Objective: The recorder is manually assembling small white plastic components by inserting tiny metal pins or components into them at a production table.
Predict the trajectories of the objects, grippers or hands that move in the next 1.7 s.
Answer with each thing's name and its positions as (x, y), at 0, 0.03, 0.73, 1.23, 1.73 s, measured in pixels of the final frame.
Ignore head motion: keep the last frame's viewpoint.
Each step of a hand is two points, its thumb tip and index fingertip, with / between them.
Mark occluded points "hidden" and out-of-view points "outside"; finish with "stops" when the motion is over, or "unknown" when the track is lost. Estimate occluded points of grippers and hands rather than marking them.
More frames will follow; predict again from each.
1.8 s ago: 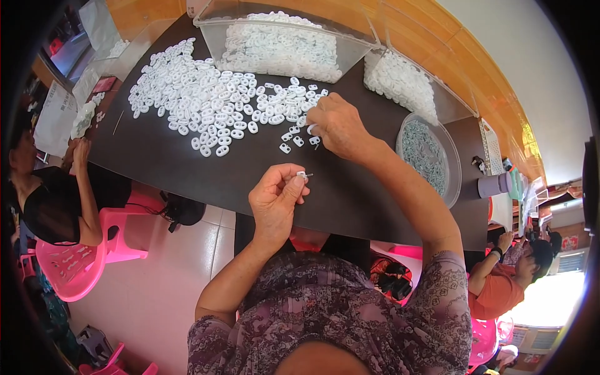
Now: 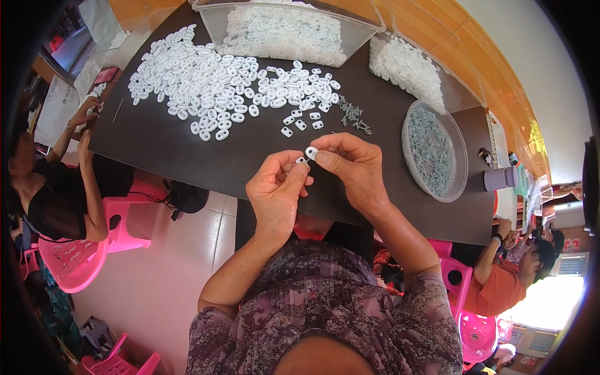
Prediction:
white plastic piece with metal pin: (301, 161) (301, 161) (306, 167) (307, 167) (311, 169)
right hand: (319, 156)/(314, 145) (318, 156)/(315, 145) (319, 163)/(315, 154) (320, 164)/(314, 155) (318, 174)/(316, 153)

